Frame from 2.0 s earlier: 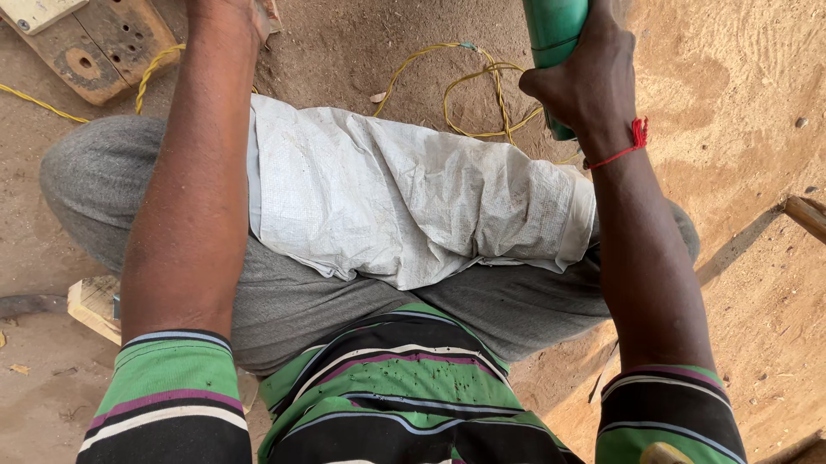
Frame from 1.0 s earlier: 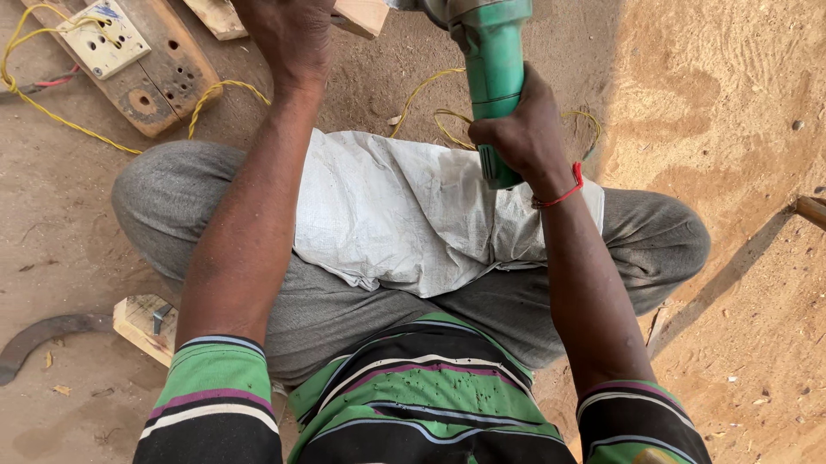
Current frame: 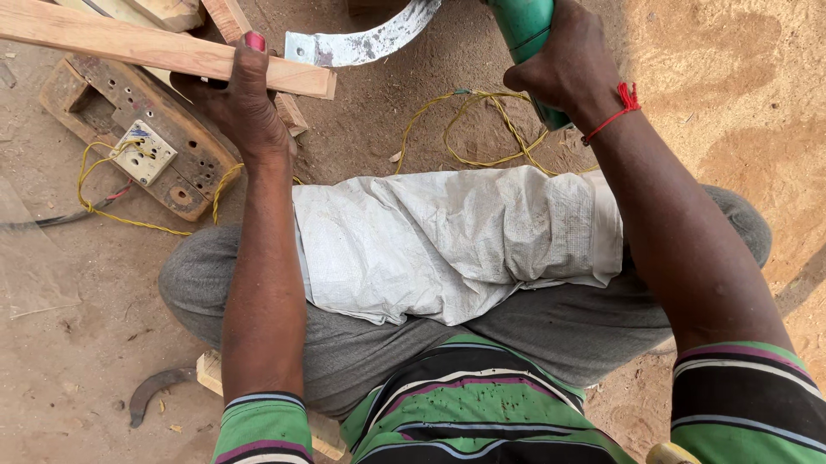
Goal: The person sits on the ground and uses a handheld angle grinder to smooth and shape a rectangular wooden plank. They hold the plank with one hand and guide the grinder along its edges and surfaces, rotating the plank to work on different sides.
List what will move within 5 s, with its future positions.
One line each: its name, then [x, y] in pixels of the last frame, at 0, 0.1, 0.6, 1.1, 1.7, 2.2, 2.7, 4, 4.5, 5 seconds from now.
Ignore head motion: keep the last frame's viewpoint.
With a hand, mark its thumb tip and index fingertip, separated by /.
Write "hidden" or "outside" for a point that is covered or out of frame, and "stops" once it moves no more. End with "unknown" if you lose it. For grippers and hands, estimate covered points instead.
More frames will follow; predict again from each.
green angle grinder: [523, 23] [531, 15] [420, 83] [436, 81] [539, 9] [426, 90] [520, 23] [442, 92] [470, 71] [498, 62]
wooden plank with shiny curved blade: [161, 49] [156, 45] [146, 40] [148, 36] [144, 45] [133, 39] [146, 41] [292, 70] [333, 62] [313, 66]
left hand: [254, 58]/[185, 43] [252, 55]/[186, 41] [291, 56]/[201, 41] [291, 50]/[198, 37] [273, 53]/[185, 34] [286, 51]/[195, 35] [265, 49]/[178, 34] [259, 41]/[228, 50] [303, 41]/[250, 38] [287, 47]/[228, 40]
right hand: [514, 78]/[544, 15] [517, 57]/[545, 4] [432, 167]/[449, 116] [446, 162]/[464, 109] [517, 54]/outside [434, 173]/[446, 115] [512, 84]/[539, 33] [467, 167]/[482, 109] [469, 144]/[489, 86] [497, 131]/[516, 72]

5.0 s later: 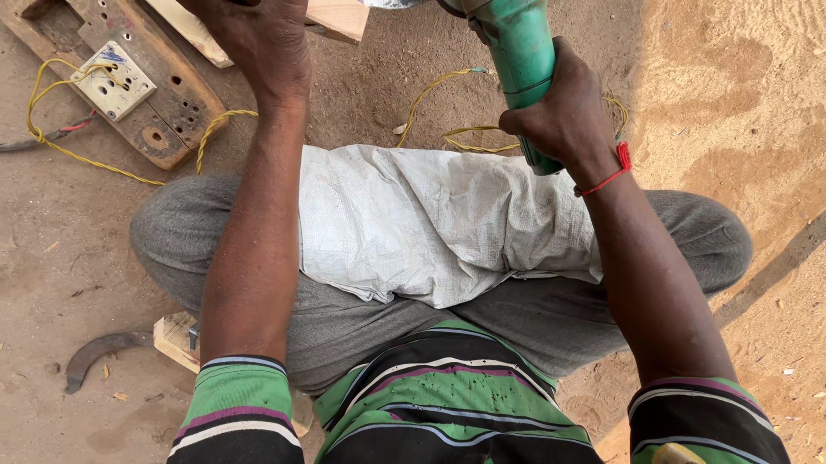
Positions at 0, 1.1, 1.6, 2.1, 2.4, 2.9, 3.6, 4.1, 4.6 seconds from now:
green angle grinder: [519, 45] [497, 39] [587, 7] outside outside [564, 6] [603, 35] [592, 79] [581, 34]
wooden plank with shiny curved blade: [323, 15] outside outside [323, 167] [422, 185] [429, 173] [444, 180] [441, 176] [402, 158]
left hand: outside outside outside [259, 104]/[318, 62] [437, 182]/[402, 129] [450, 177]/[412, 125] [467, 182]/[431, 135] [462, 175]/[439, 140] [420, 155]/[403, 121]
right hand: [507, 117]/[534, 59] [488, 115]/[513, 60] [562, 23]/outside [613, 41]/outside [589, 30]/outside [555, 49]/outside [579, 43]/[600, 26] [577, 43]/[598, 42] [561, 55]/[591, 16]

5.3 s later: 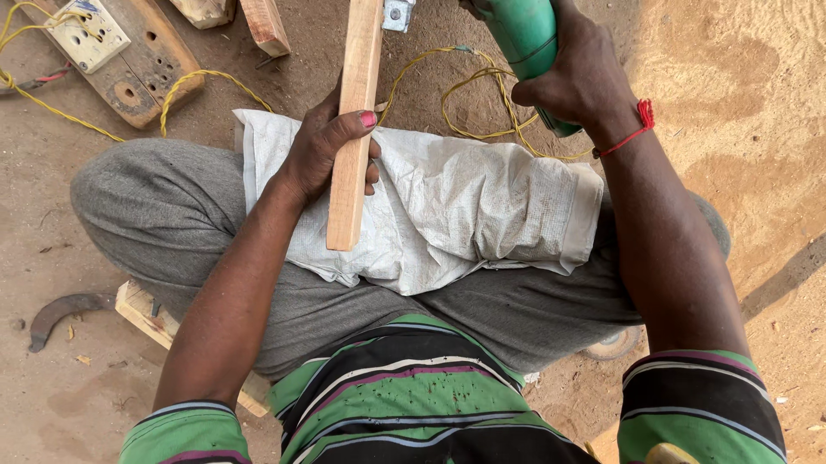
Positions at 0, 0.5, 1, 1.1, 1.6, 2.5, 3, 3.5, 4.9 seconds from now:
green angle grinder: [525, 28] [530, 36] [505, 9] outside [502, 5] outside outside outside outside
wooden plank with shiny curved blade: [355, 119] [356, 120] [361, 119] [373, 131] [394, 159] [402, 171] [405, 177] [397, 172] [373, 148]
left hand: [370, 118]/[367, 80] [370, 117]/[363, 79] [376, 121]/[375, 103] [385, 129]/[386, 116] [404, 150]/[406, 137] [413, 165]/[407, 135] [417, 170]/[401, 127] [411, 166]/[403, 133] [385, 138]/[388, 116]
right hand: [523, 87]/[540, 13] [518, 92]/[541, 12] [514, 86]/outside [515, 80]/outside [512, 85]/[534, 4] [543, 39]/outside [549, 31]/outside [548, 33]/outside [567, 38]/outside

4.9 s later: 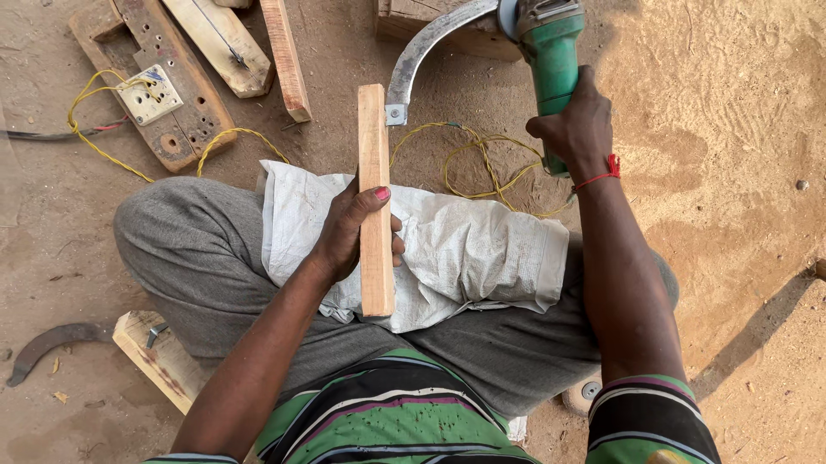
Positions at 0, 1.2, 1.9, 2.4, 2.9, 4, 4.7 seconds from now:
green angle grinder: [551, 58] [473, 86] [441, 98] [523, 41] [554, 88] [548, 71] [705, 36]
wooden plank with shiny curved blade: [374, 201] [204, 36] [201, 33] [197, 24] [360, 196] [420, 233] outside
left hand: [386, 192]/[388, 176] [235, 29]/[195, 12] [238, 30]/[196, 7] [236, 29]/outside [364, 201]/[354, 196] [435, 241]/[434, 242] outside
right hand: [537, 125]/[571, 84] [473, 163]/[491, 117] [447, 174]/[464, 123] [519, 116]/[547, 69] [543, 154]/[555, 103] [535, 136]/[563, 98] [638, 100]/[656, 65]

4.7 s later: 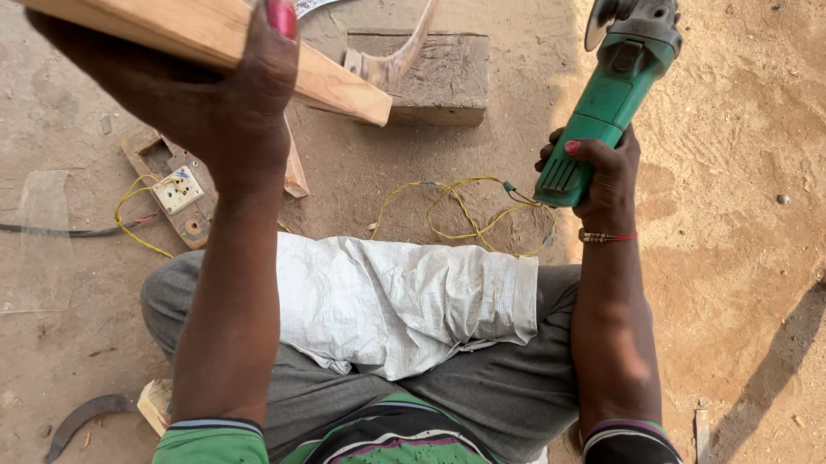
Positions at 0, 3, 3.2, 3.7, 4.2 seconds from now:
green angle grinder: [617, 88] [600, 158] [641, 98] [609, 107] [517, 131]
wooden plank with dark curved blade: [157, 407] outside [221, 216] [355, 209] [385, 200]
left hand: [284, 46]/[83, 16] [86, 393]/[56, 303] [305, 259]/[190, 206] [380, 245]/[335, 177] [391, 211]/[393, 203]
right hand: [575, 145]/[587, 115] [614, 133]/[606, 132] [609, 141]/[621, 118] [572, 149]/[591, 118] [511, 180]/[530, 142]

